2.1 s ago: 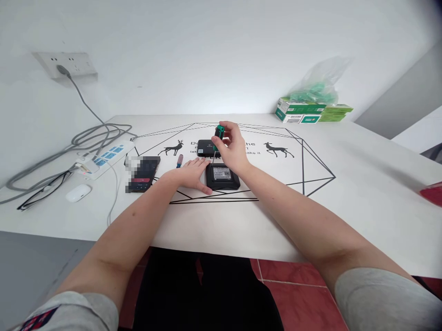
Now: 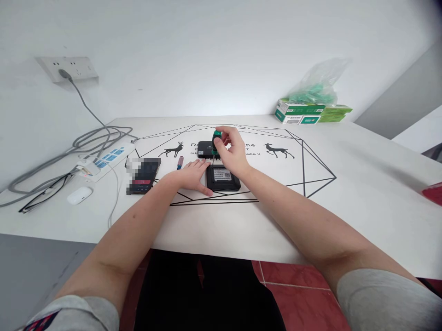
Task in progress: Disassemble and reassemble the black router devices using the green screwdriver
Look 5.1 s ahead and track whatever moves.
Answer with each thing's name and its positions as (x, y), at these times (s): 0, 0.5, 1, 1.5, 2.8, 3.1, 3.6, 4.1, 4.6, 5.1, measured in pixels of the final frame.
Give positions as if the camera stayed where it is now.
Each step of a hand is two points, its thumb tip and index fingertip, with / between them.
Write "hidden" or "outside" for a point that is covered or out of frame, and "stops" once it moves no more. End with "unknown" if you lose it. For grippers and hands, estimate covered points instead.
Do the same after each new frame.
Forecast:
right hand: (216, 138)/(214, 130) (209, 142)/(217, 133) (217, 137)/(210, 130) (211, 139)/(217, 133) (209, 139)/(217, 134) (212, 137)/(211, 132) (215, 137)/(212, 131) (208, 143)/(215, 134) (213, 140)/(210, 133) (213, 139)/(211, 132)

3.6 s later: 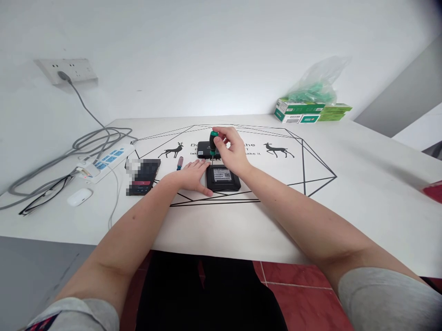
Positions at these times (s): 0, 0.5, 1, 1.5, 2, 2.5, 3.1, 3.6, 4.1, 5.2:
green and black screwdriver: (213, 143) (217, 145) (214, 145) (213, 145) (214, 145) (216, 145) (217, 145) (239, 156) (247, 169) (259, 168)
black router box: (223, 178) (223, 179) (223, 179) (223, 179) (223, 178) (223, 179) (223, 179) (224, 178) (224, 177) (219, 155)
right hand: (215, 137)/(211, 131) (208, 143)/(215, 134) (212, 140)/(209, 133) (213, 139)/(211, 132) (211, 142)/(212, 134) (217, 144)/(211, 133) (208, 145)/(213, 131) (229, 149)/(230, 148) (239, 160)/(242, 157) (209, 172)/(213, 140)

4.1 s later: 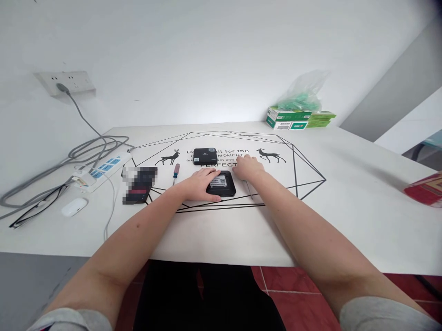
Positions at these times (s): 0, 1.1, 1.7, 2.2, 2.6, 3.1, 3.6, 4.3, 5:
green and black screwdriver: (242, 175) (253, 174) stops
black router box: (220, 183) (218, 160) (235, 154) (229, 156) stops
left hand: (222, 201)/(222, 173) (215, 185)/(210, 148) (204, 174)/(198, 156) (204, 173)/(196, 160) (204, 173)/(196, 160) (204, 173)/(197, 160) (203, 173)/(191, 157) (195, 161)/(194, 155) (195, 158)/(196, 153)
right hand: (234, 166)/(237, 163) (205, 178)/(208, 147) (237, 162)/(231, 148) (228, 163)/(227, 152) (230, 162)/(227, 153) (231, 162)/(228, 154) (243, 159)/(239, 151) (196, 169)/(198, 155) (190, 174)/(191, 158)

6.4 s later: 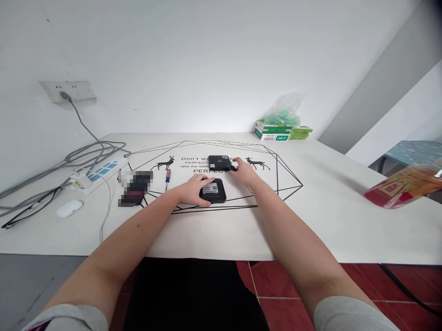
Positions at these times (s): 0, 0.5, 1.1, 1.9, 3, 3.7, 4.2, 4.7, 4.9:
green and black screwdriver: (238, 170) (228, 158) (223, 162) stops
left hand: (209, 206)/(216, 180) (212, 205)/(216, 180) (219, 197)/(218, 180) (213, 199)/(213, 178) (206, 209)/(201, 172) (206, 209)/(201, 173) (206, 209)/(201, 173) (202, 209)/(196, 177) (202, 209)/(196, 177)
right hand: (230, 172)/(231, 161) (223, 156)/(227, 143) (214, 160)/(217, 151) (228, 154)/(216, 154) (228, 157)/(219, 153) (228, 157)/(222, 151) (217, 159)/(222, 152) (225, 160)/(223, 146) (227, 158)/(220, 149)

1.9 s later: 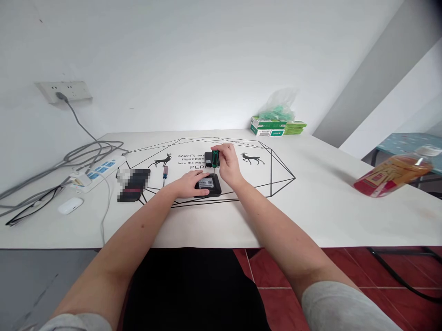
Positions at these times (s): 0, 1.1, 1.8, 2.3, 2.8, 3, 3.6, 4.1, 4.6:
left hand: (209, 194)/(209, 174) (202, 203)/(197, 169) (202, 203)/(197, 169) (202, 203)/(198, 169) (199, 203)/(193, 173) (199, 203)/(193, 173) (199, 203)/(194, 173) (199, 203)/(193, 172) (198, 176)/(197, 176)
right hand: (221, 149)/(210, 150) (221, 153)/(213, 149) (221, 152)/(216, 147) (211, 155)/(216, 147) (220, 155)/(217, 142) (221, 154)/(214, 145) (213, 157)/(217, 144) (217, 153)/(223, 141) (213, 154)/(220, 144)

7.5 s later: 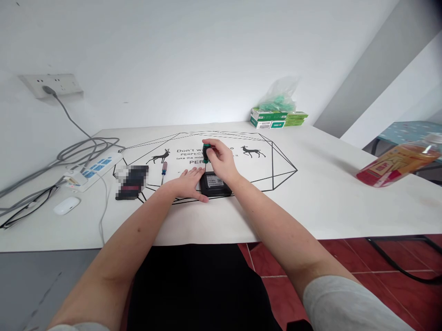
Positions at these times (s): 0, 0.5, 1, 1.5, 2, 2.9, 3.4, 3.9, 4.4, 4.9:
green and black screwdriver: (207, 155) (207, 155) (206, 153) (207, 155) (207, 153) (208, 154) (210, 152) (213, 148) stops
left hand: (210, 202)/(207, 167) (210, 202)/(207, 167) (210, 202)/(206, 168) (210, 203)/(205, 168) (210, 202)/(207, 167) (210, 202)/(206, 168) (210, 202)/(206, 168) (211, 198)/(207, 168) (195, 169)/(195, 172) (180, 168)/(181, 172)
right hand: (206, 149)/(201, 143) (209, 147)/(202, 140) (200, 151)/(204, 142) (214, 148)/(204, 141) (201, 150)/(207, 143) (211, 150)/(207, 141) (207, 152)/(210, 139) (212, 148)/(218, 135) stops

